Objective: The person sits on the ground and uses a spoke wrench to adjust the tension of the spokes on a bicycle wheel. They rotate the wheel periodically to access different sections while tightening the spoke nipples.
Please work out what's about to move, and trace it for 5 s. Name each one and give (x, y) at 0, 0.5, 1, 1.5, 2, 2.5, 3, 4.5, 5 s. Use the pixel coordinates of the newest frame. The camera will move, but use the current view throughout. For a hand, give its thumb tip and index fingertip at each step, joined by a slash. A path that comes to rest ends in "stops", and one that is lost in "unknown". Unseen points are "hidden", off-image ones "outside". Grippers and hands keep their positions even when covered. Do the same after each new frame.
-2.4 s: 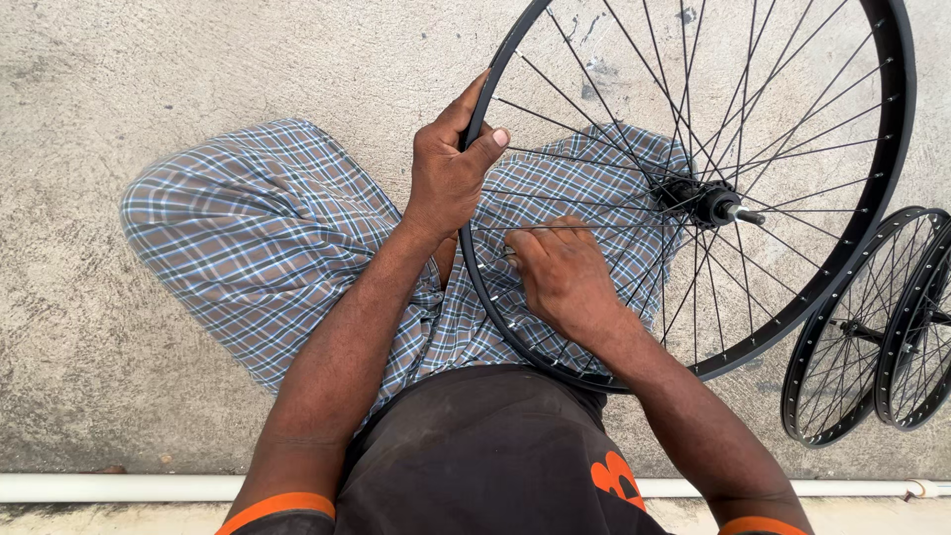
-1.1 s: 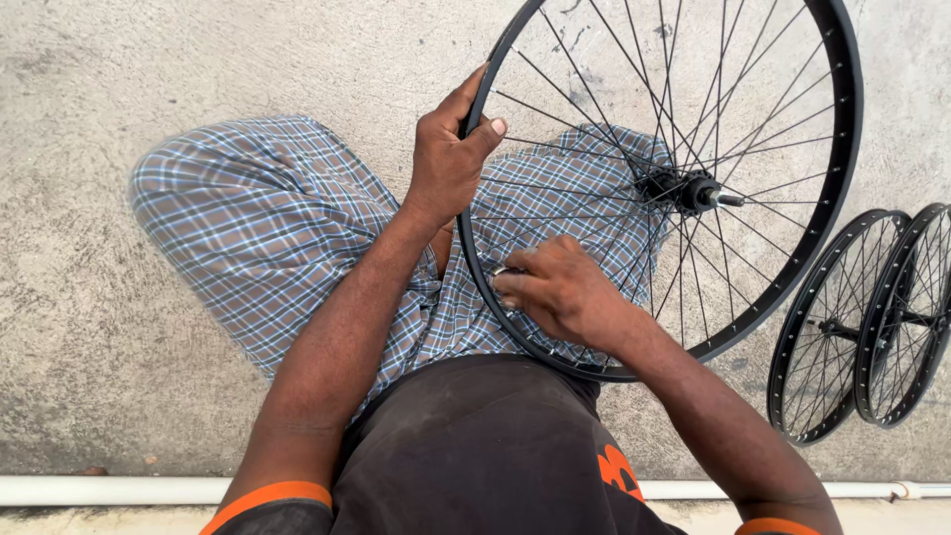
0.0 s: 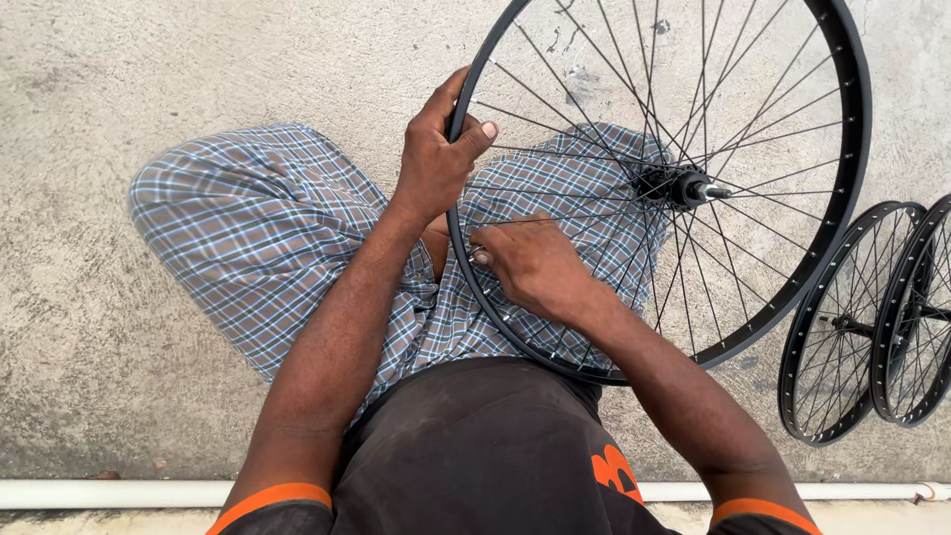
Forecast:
black spoked bicycle wheel: (666, 175) (668, 170) (670, 170) (670, 172) (671, 174) (670, 175) (683, 136) outside outside
round metal spoke wrench: (480, 250) (492, 272) (495, 271) (494, 266) (502, 285) (500, 279) (497, 263) (861, 293) (928, 325)
left hand: (497, 124)/(474, 62) (484, 124)/(468, 77) (494, 118)/(478, 72) (495, 110)/(481, 65) (491, 119)/(477, 69) (489, 118)/(476, 66) (494, 74)/outside (835, 463)/(863, 311) (856, 494)/outside
right hand: (484, 258)/(482, 245) (500, 276)/(493, 262) (509, 268)/(495, 256) (499, 286)/(489, 270) (500, 298)/(494, 275) (499, 297)/(492, 277) (498, 284)/(479, 239) (849, 292)/(872, 270) outside

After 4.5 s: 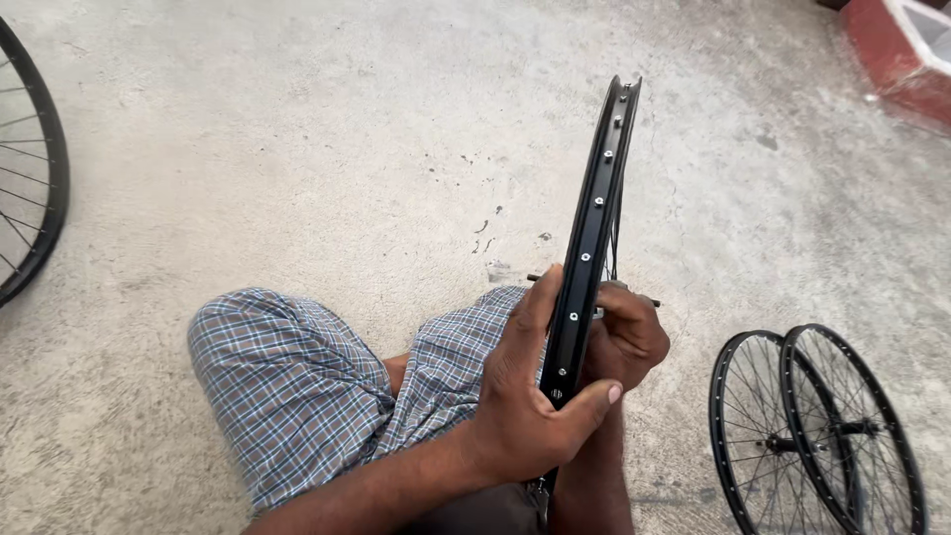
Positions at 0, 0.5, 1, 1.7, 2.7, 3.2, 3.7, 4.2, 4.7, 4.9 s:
black spoked bicycle wheel: (591, 267) (659, 276) (664, 282) (533, 343) (577, 332) stops
round metal spoke wrench: (600, 309) (633, 318) (629, 324) (465, 369) (457, 367) (460, 387) (468, 393) (474, 399) (469, 396) (465, 399)
left hand: (601, 392)/(545, 281) (648, 436)/(628, 333) (651, 442)/(625, 336) (469, 287)/(453, 251) (457, 302)/(453, 260) (438, 326)/(421, 288) (457, 327)/(438, 279) (466, 335)/(444, 292) (459, 324)/(436, 281) (465, 320)/(446, 273)
right hand: (595, 310)/(598, 295) (663, 326)/(666, 315) (653, 327)/(655, 317) (464, 378)/(470, 364) (466, 375)/(466, 366) (461, 397)/(457, 385) (472, 403)/(473, 389) (478, 411)/(482, 402) (472, 403)/(470, 389) (466, 405)/(463, 392)

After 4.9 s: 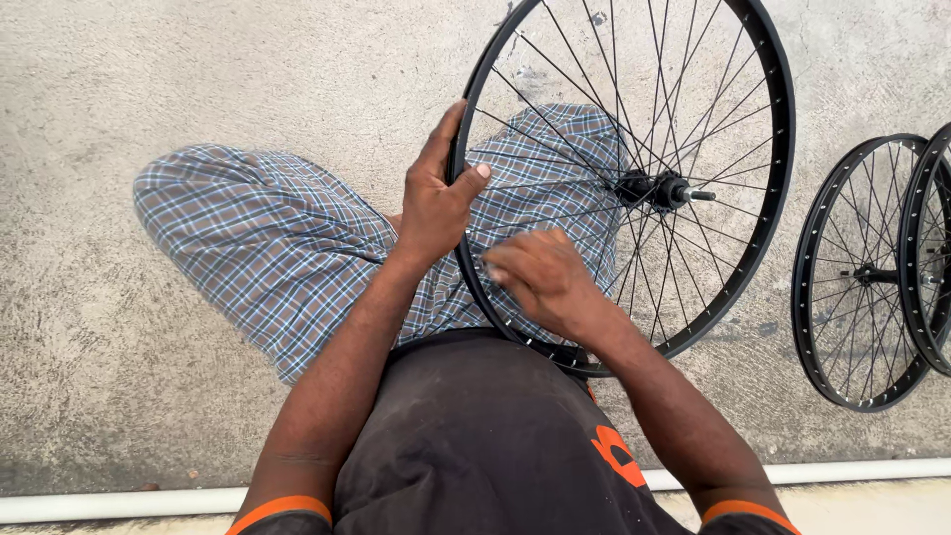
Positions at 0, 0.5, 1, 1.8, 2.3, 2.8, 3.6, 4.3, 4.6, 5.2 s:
black spoked bicycle wheel: (636, 181) (635, 181) (639, 160) (619, 91) (623, 104) (620, 108) stops
round metal spoke wrench: (492, 269) (497, 283) (487, 277) (470, 213) (482, 233) (473, 199) (464, 208) (482, 230) (491, 237) (470, 211)
left hand: (485, 169)/(453, 101) (483, 189)/(448, 134) (492, 139)/(471, 78) (456, 86)/(437, 40) (478, 96)/(460, 45) (470, 103)/(439, 49) (470, 86)/(453, 41) (471, 94)/(450, 48) (472, 85)/(445, 29) (474, 85)/(456, 39)
right hand: (494, 276)/(488, 262) (511, 306)/(498, 266) (493, 282)/(494, 270) (475, 237)/(467, 187) (482, 245)/(482, 222) (476, 202)/(468, 187) (469, 217)/(476, 200) (485, 242)/(480, 219) (490, 250)/(490, 226) (472, 208)/(471, 200)

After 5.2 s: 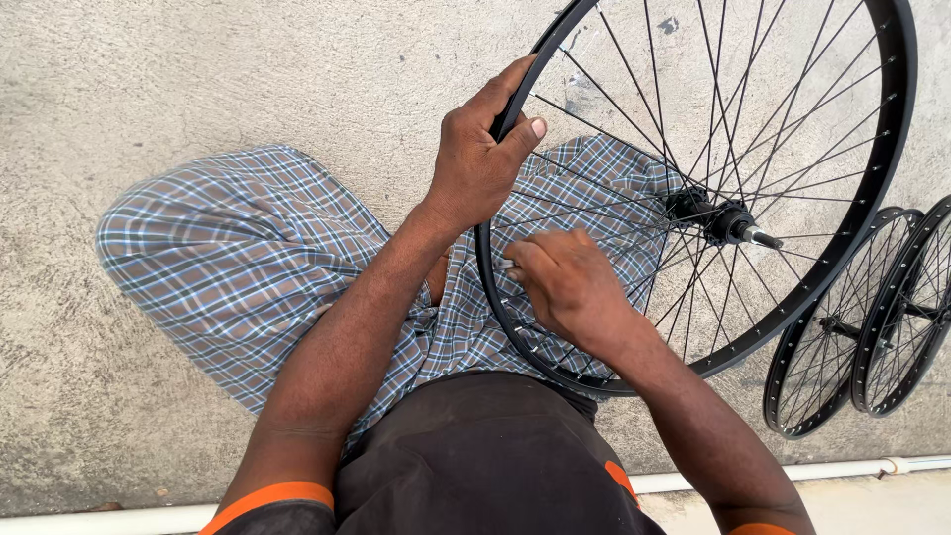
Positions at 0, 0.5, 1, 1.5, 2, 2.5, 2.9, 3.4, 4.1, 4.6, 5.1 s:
round metal spoke wrench: (511, 267) (509, 281) (513, 278) (508, 285) (517, 288) (517, 284) (513, 280) (493, 259) (504, 268) stops
left hand: (542, 124)/(529, 58) (542, 133)/(530, 66) (536, 141)/(526, 70) (540, 142)/(529, 72) (536, 141)/(525, 72) (538, 140)/(531, 70) (532, 117)/(516, 39) (523, 126)/(511, 58) (522, 128)/(506, 68) stops
right hand: (515, 265)/(514, 254) (519, 283)/(520, 267) (511, 294)/(509, 266) (525, 276)/(528, 277) (511, 316)/(508, 289) (535, 271)/(519, 255) (520, 301)/(518, 286) (504, 267)/(499, 248) (507, 285)/(507, 248) (503, 291)/(504, 256) (509, 262)/(490, 235)

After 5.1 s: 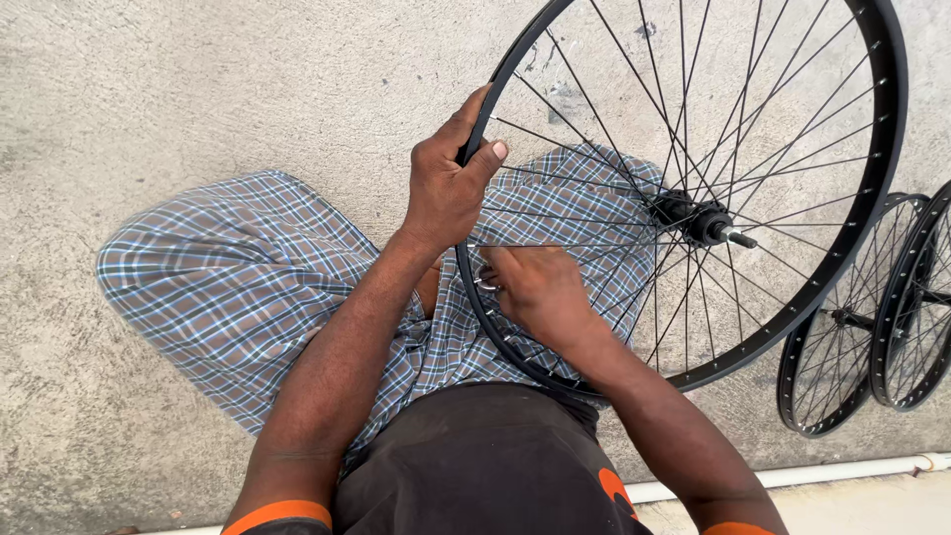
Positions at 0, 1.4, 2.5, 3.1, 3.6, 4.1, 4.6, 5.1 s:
round metal spoke wrench: (489, 278) (510, 286) (493, 287) (490, 286) (497, 295) (504, 292) (494, 294) (494, 300)
right hand: (499, 272)/(480, 246) (509, 288)/(518, 268) (499, 294)/(493, 271) (485, 304)/(482, 260) (506, 316)/(490, 274) (512, 315)/(497, 270) (494, 286)/(501, 273) (490, 308)/(483, 281)

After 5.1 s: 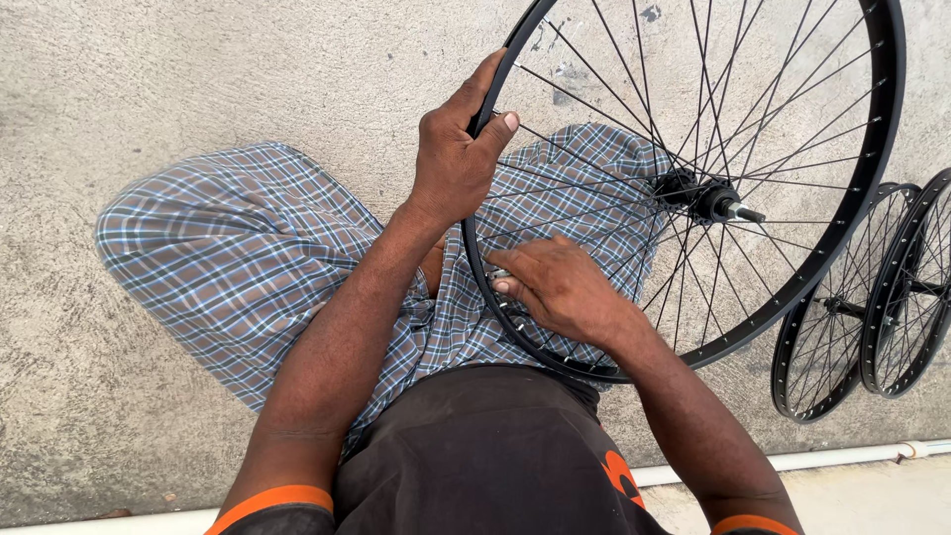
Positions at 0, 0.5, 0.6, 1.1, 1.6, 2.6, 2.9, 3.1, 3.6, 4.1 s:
round metal spoke wrench: (499, 278) (496, 276) (494, 275) (496, 271) (498, 272) (486, 264) (496, 260) (521, 225) (500, 249) (500, 253)
right hand: (496, 286)/(488, 259) (500, 295)/(490, 258) (498, 294)/(486, 257) (499, 278)/(487, 254) (520, 277)/(493, 255) (494, 287)/(486, 246) (499, 285)/(504, 267) (530, 253)/(527, 239) (496, 277)/(505, 256) (513, 244)/(510, 233)

